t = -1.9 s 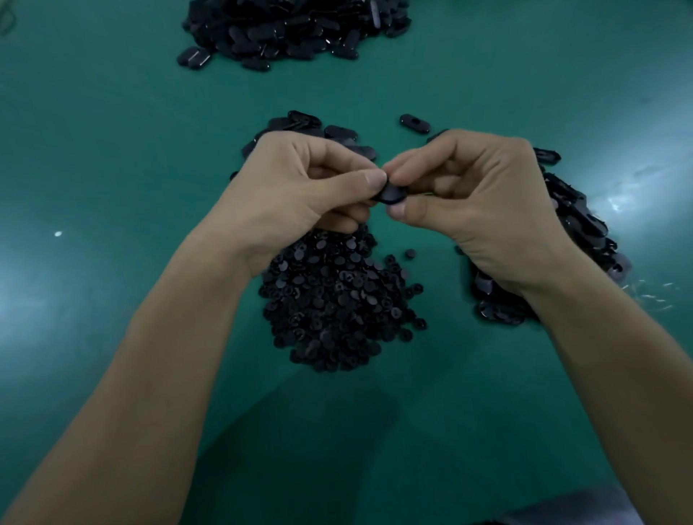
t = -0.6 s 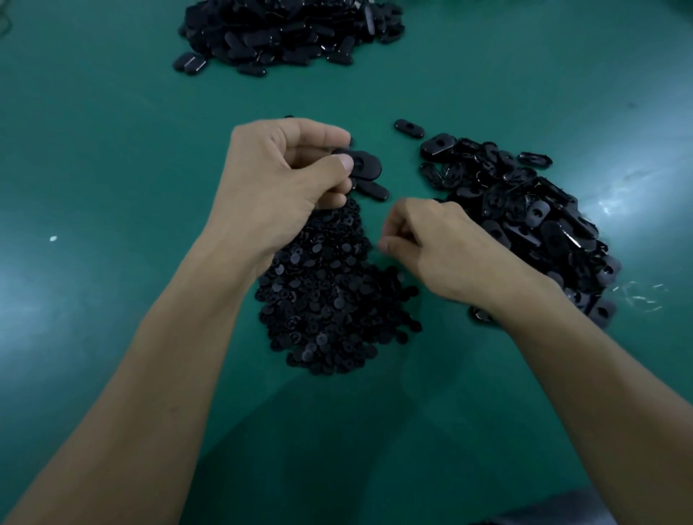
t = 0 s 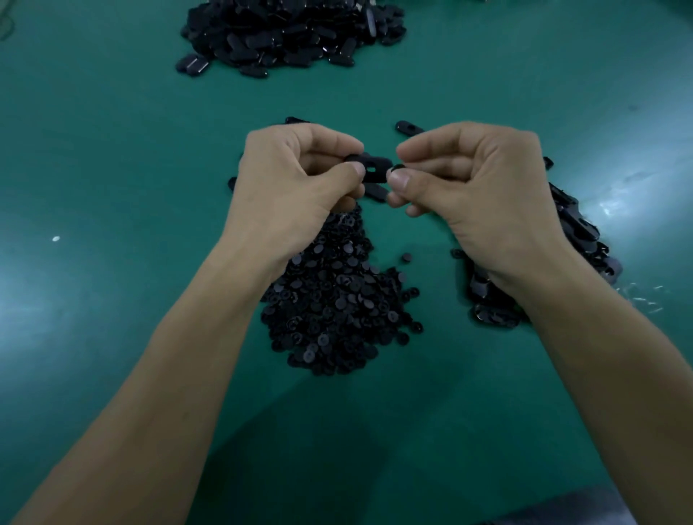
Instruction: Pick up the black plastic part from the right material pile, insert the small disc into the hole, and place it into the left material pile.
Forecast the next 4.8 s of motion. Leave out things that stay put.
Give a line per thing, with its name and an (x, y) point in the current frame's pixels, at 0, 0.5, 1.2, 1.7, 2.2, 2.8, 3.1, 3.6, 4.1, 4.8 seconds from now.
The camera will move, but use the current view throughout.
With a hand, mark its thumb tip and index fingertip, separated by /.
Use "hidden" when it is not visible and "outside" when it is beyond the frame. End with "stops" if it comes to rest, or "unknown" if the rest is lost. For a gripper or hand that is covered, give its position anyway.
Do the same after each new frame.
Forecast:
black oblong plastic part: (370, 169) (384, 167) (380, 163) (383, 162) (386, 165) (374, 176) (372, 174) (375, 173) (368, 177) (287, 160)
small black disc: (396, 170) (400, 164) (406, 158) (389, 162) hidden hidden hidden hidden hidden hidden
left hand: (357, 169)/(359, 156) (371, 175)/(372, 160) (361, 169)/(364, 151) (374, 172)/(376, 156) (376, 176)/(382, 157) (380, 181)/(383, 167) (375, 178)/(378, 162) (374, 181)/(371, 160) (368, 182)/(364, 162) (284, 169)/(273, 139)
right hand: (386, 178)/(398, 158) (398, 165)/(393, 158) (406, 162)/(405, 149) (390, 158)/(390, 150) (395, 162)/(421, 142) (395, 170)/(408, 173) (389, 167)/(387, 150) (382, 178)/(388, 178) (381, 179)/(379, 179) (396, 192)/(396, 165)

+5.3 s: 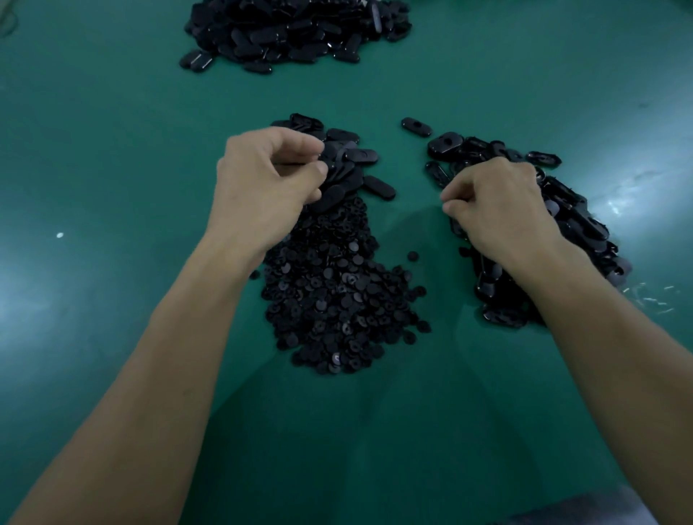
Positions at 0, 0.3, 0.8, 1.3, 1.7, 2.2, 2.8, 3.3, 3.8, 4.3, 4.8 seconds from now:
black oblong plastic part: hidden (420, 182) (393, 161) (387, 177) (395, 178) (359, 188) (359, 156) (375, 166) (384, 164) (388, 160) (387, 158)
small black disc: (413, 257) (413, 257) (413, 257) (413, 257) (413, 257) (413, 257) (413, 254) (408, 159) (393, 160) hidden hidden
left hand: (321, 165)/(322, 150) (382, 185)/(384, 185) (378, 170)/(380, 182) (385, 192)/(396, 169) (381, 184)/(378, 169) (365, 158)/(373, 160) (347, 151)/(344, 145) (362, 164)/(366, 149) (377, 174)/(380, 155) (375, 170)/(377, 149) (378, 169)/(379, 148)
right hand: (454, 200)/(445, 198) (411, 155)/(414, 151) (392, 162)/(400, 143) (403, 169)/(402, 145) (411, 173)/(411, 169) (393, 190)/(383, 168) (405, 257)/(415, 251) (407, 163)/(403, 144) (395, 158)/(391, 153) (399, 154)/(412, 143) (394, 157)/(417, 153)

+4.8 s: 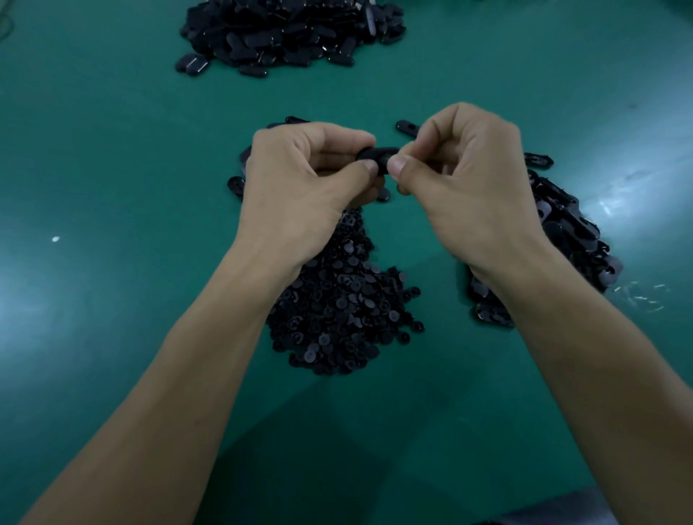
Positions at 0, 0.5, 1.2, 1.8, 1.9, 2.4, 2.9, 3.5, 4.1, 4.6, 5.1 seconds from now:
black oblong plastic part: (380, 160) (372, 165) (376, 169) (371, 170) (370, 169) (305, 170) hidden hidden hidden hidden hidden
black oblong plastic part: hidden hidden hidden hidden hidden hidden hidden (404, 171) (389, 176) (367, 161) (370, 166)
left hand: (371, 171)/(372, 150) (370, 173)/(375, 161) (380, 174)/(369, 154) (373, 175)/(367, 153) (371, 171)/(368, 153) (304, 161)/(301, 149) (298, 171)/(285, 135) (377, 183)/(382, 182) (373, 170)/(374, 168) (349, 164)/(356, 149) (352, 169)/(359, 154)
right hand: (387, 159)/(409, 155) (391, 167)/(398, 175) (386, 174)/(389, 170) (379, 169)/(387, 170) (377, 170)/(385, 169) (464, 203)/(471, 181) (476, 203)/(477, 181) (415, 161)/(423, 145) (400, 174)/(404, 154) (385, 251)/(386, 245) (379, 272)/(392, 267)

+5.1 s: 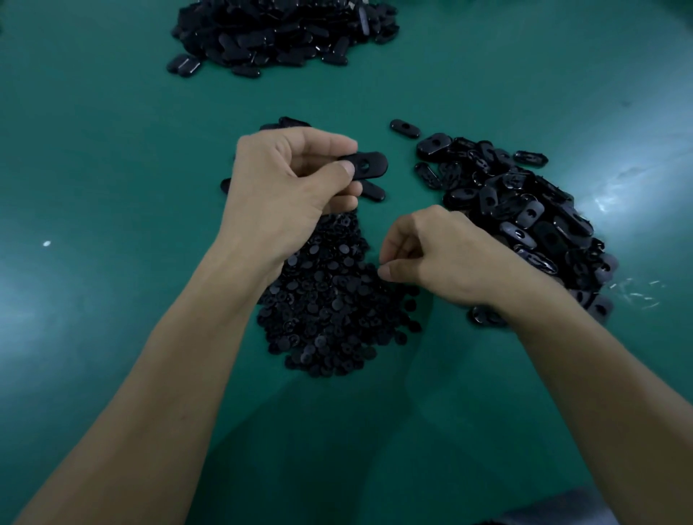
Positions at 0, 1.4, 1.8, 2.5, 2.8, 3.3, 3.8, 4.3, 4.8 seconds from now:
black oblong plastic part: (364, 166) (369, 178) (374, 177) (364, 173) (357, 171) (374, 178) (370, 179) (362, 184) (285, 162)
small black disc: (382, 268) (376, 176) hidden hidden hidden hidden hidden hidden hidden
left hand: (346, 169)/(352, 154) (363, 183)/(370, 164) (369, 184)/(374, 165) (367, 181)/(371, 165) (358, 175)/(362, 158) (374, 184)/(374, 160) (368, 182)/(367, 162) (357, 183)/(359, 168) (272, 165)/(271, 133)
right hand: (375, 273)/(388, 267) (381, 173)/(372, 164) (385, 170)/(388, 161) (385, 177)/(401, 176) (376, 173)/(378, 162) (382, 180)/(383, 173) (379, 179)/(384, 180) (382, 183)/(374, 177) (474, 198)/(472, 186)

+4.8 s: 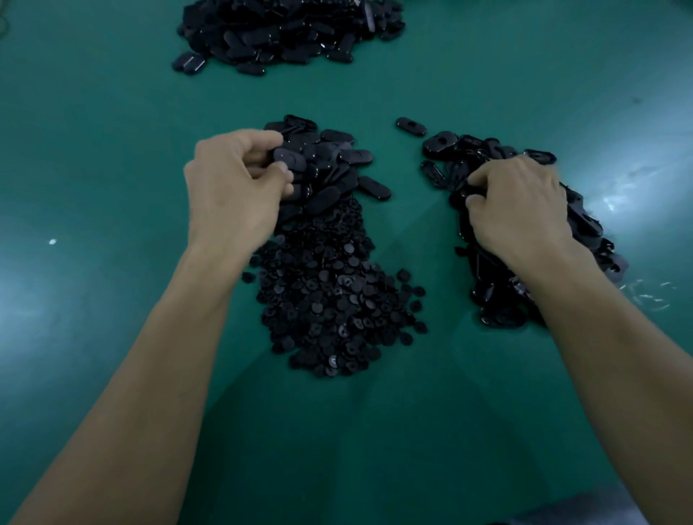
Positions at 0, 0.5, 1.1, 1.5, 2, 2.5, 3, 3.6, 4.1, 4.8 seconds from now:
black oblong plastic part: hidden hidden (393, 173) (373, 171) (370, 185) (453, 189) (436, 203) (413, 223) (385, 191) (360, 170)
black oblong plastic part: hidden hidden (404, 195) (378, 193) (376, 192) (430, 246) (437, 239) (433, 236) (427, 231) (427, 231)
left hand: (276, 164)/(276, 132) (309, 163)/(309, 138) (387, 186)/(388, 177) (370, 170)/(368, 177) (351, 153)/(355, 170) (348, 162)/(352, 167) (345, 153)/(350, 162) (370, 184)/(373, 189) (368, 181)/(371, 185) (342, 161)/(347, 151)
right hand: (481, 197)/(478, 185) (505, 178)/(480, 165) (400, 150)/(402, 137) (374, 189)/(379, 154) (387, 193)/(384, 163) (475, 184)/(449, 170) (427, 248)/(430, 229) (393, 212)/(391, 206) (389, 201)/(388, 188) (391, 278)/(404, 270)

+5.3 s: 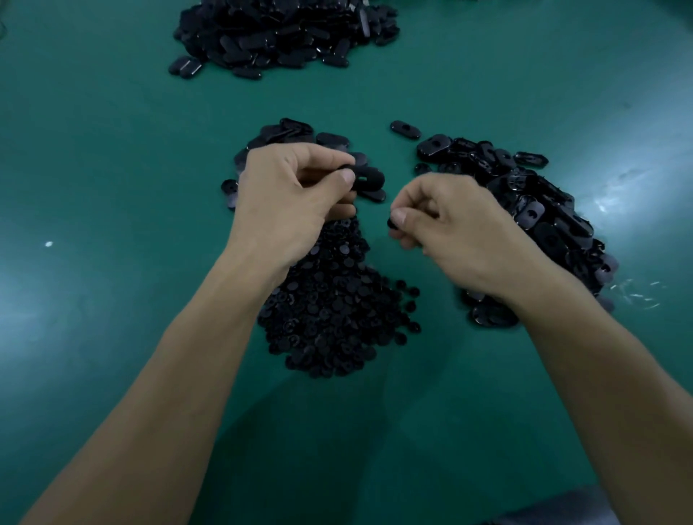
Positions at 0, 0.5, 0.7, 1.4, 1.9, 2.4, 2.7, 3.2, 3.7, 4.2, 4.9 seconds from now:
black oblong plastic part: (362, 179) (359, 173) (359, 174) (358, 175) (368, 181) (372, 182) (373, 184) (378, 193) (374, 187) (361, 178) (370, 184)
small black disc: (392, 223) (383, 262) stops
left hand: (346, 175)/(353, 165) (342, 170)/(349, 157) (344, 171)/(349, 160) (344, 173)/(350, 161) (353, 177)/(359, 168) (359, 185)/(363, 171) (368, 191)/(369, 173) (371, 200)/(378, 182) (372, 194)/(378, 178) (370, 182)/(370, 166) (375, 192)/(368, 170)
right hand: (394, 210)/(389, 221) (381, 250)/(379, 259) (381, 250)/(379, 258) (389, 249)/(368, 249) (394, 186)/(380, 185) (389, 190)/(395, 177) (384, 183)/(379, 178) (387, 189)/(401, 176) (389, 185)/(404, 176) (377, 177)/(380, 167) (380, 193)/(379, 189)

